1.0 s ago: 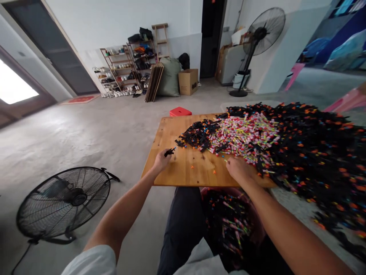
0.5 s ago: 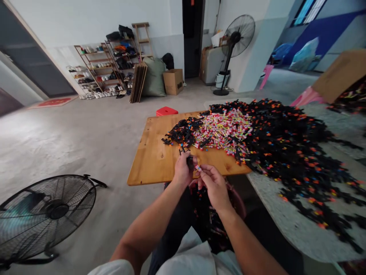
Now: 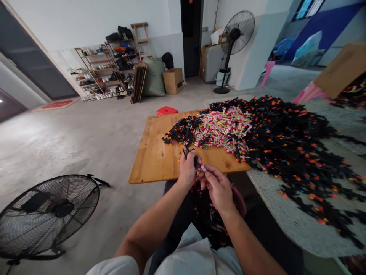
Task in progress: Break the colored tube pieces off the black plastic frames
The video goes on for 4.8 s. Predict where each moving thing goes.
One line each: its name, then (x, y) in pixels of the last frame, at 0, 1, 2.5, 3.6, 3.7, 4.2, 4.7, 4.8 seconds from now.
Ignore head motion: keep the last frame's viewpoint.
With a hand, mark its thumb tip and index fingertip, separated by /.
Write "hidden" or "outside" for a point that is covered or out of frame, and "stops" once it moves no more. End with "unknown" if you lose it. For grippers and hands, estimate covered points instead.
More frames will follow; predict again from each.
black plastic toy gun frame: hidden hidden hidden (174, 156) (180, 157) (192, 159) stops
small colored tube piece: hidden hidden hidden (201, 161) (201, 165) (207, 170) (204, 174) (204, 176)
right hand: (206, 172)/(203, 168) (207, 175)/(205, 169) (226, 191)/(222, 194) (203, 158)/(206, 158) (201, 164)/(205, 165) (208, 170)/(206, 168) (205, 177)/(203, 173) (204, 180)/(202, 175)

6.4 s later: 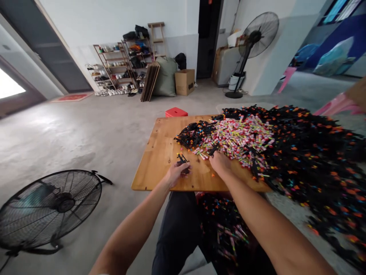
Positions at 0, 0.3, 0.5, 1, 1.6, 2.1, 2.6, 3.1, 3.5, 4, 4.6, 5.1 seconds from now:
black plastic toy gun frame: (183, 162) (182, 164) (193, 166) (210, 170) (217, 173) (220, 176) (220, 179) (219, 184) (228, 183) (226, 193) (233, 186) (236, 208)
small colored tube piece: hidden (213, 160) (214, 169) (221, 185) (234, 190) (237, 191) (236, 196) (240, 196) (246, 199) (251, 206) (251, 208) (261, 212)
left hand: (190, 164)/(187, 166) (188, 161)/(186, 167) (198, 160)/(196, 168) (215, 163)/(216, 177) (220, 163)/(225, 175) (223, 166)/(229, 176) (226, 172)/(228, 184) (228, 180)/(232, 192) (233, 183)/(235, 189) (245, 209)/(244, 203) (243, 201)/(243, 203) (245, 215)/(251, 201)
right hand: (211, 156)/(214, 155) (215, 163)/(216, 162) (213, 173)/(214, 175) (217, 189)/(219, 184) (235, 191)/(238, 190) (237, 191)/(234, 190) (239, 193)/(235, 193) (243, 196)/(240, 197) (251, 198)/(247, 196) (258, 206)/(251, 205) (258, 207)/(254, 208) (256, 208)/(254, 202)

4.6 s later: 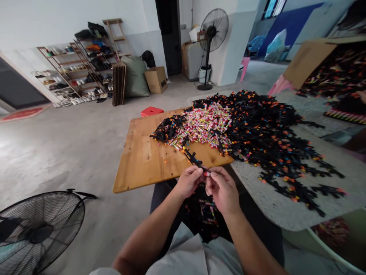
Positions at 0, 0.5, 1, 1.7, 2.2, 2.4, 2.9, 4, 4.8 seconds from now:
black plastic toy gun frame: (195, 162) (200, 178) (199, 177) (197, 176) (199, 178) (199, 180) hidden hidden hidden
black plastic toy gun frame: hidden hidden hidden hidden hidden hidden hidden (155, 156) (176, 159)
left hand: (202, 170)/(205, 173) (206, 181)/(210, 170) (207, 181)/(207, 184) (205, 178)/(207, 179) (207, 182)/(206, 187) (207, 183)/(207, 190) (179, 149)/(180, 148) (160, 156)/(159, 159) (177, 151)/(184, 159)
right hand: (212, 171)/(211, 173) (210, 173)/(212, 170) (208, 174)/(206, 171) (208, 173)/(208, 177) (207, 171)/(210, 177) (206, 171)/(207, 178) (214, 197)/(213, 198) (189, 143)/(190, 144) (190, 168)/(190, 167)

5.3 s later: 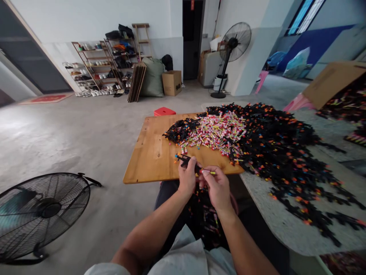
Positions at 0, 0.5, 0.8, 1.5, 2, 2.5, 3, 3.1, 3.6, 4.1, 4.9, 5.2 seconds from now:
black plastic toy gun frame: (189, 162) (190, 158) (194, 161) (201, 178) (202, 182) (205, 181) (205, 178) (205, 178) (204, 181) (206, 178) hidden hidden
small colored tube piece: (209, 173) (215, 171) (209, 173) (215, 179) (217, 182) (219, 181) (219, 181) (218, 181) (218, 183) (221, 179) hidden hidden
left hand: (195, 156)/(195, 163) (195, 152)/(194, 162) (199, 156)/(200, 165) (207, 180)/(210, 180) (210, 188)/(212, 187) (211, 188)/(212, 189) (210, 181)/(208, 182) (210, 182)/(207, 182) (209, 185)/(211, 186) (212, 184)/(214, 182) (191, 156)/(192, 155) (176, 142)/(176, 133)
right hand: (204, 171)/(204, 171) (209, 169)/(209, 169) (200, 171)/(201, 170) (211, 179)/(208, 178) (211, 184)/(208, 180) (217, 182)/(214, 180) (216, 181)/(214, 181) (216, 183)/(214, 181) (216, 184)/(213, 184) (216, 179)/(215, 181) (219, 198)/(219, 201) (222, 197)/(221, 200)

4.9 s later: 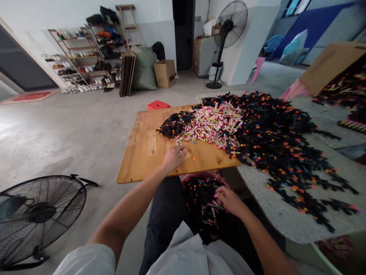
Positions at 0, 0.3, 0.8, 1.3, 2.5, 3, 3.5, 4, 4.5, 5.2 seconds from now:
black plastic toy gun frame: hidden hidden hidden hidden (193, 159) (200, 165) (202, 169) (200, 172) hidden hidden
small colored tube piece: hidden hidden hidden (189, 157) (206, 167) (214, 167) (214, 170) (211, 171) hidden hidden
left hand: (186, 152)/(187, 151) (170, 137)/(170, 128) (173, 137)/(175, 129) unknown
right hand: (216, 193)/(216, 196) (219, 192)/(218, 195) (182, 147)/(179, 145) (191, 158)/(188, 156) (209, 164)/(208, 165) (212, 169)/(210, 167) (213, 167)/(213, 172) (210, 167)/(211, 174) (214, 194)/(212, 195) (175, 149)/(177, 150)

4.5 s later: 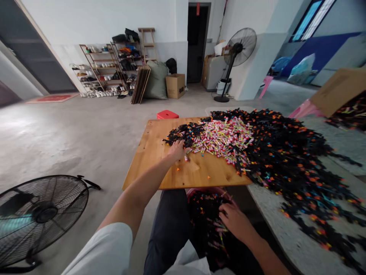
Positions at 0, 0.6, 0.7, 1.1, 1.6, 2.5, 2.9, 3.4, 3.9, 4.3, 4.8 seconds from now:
black plastic toy gun frame: hidden (175, 153) (175, 156) (181, 158) (196, 162) (195, 165) (196, 166) (198, 168) (203, 171) stops
small colored tube piece: hidden hidden hidden (196, 173) (209, 176) (210, 184) (211, 185) (211, 189) (218, 187) (217, 193) (217, 192)
left hand: (191, 149)/(187, 143) (178, 147)/(176, 149) (176, 151)/(174, 152) (182, 150)/(181, 153) (198, 154)/(196, 160) (195, 156)/(195, 162) (197, 158)/(195, 162) (199, 161)/(197, 166) (203, 161)/(202, 166) (203, 162)/(201, 167) (206, 159)/(206, 165)
right hand: (222, 212)/(219, 213) (184, 159)/(186, 161) (182, 159)/(184, 160) (191, 172)/(193, 173) (209, 179)/(210, 178) (205, 186)/(207, 182) (206, 186)/(208, 184) (207, 191)/(206, 187) (214, 187)/(215, 184) (212, 191)/(214, 189) (213, 190)/(216, 190)

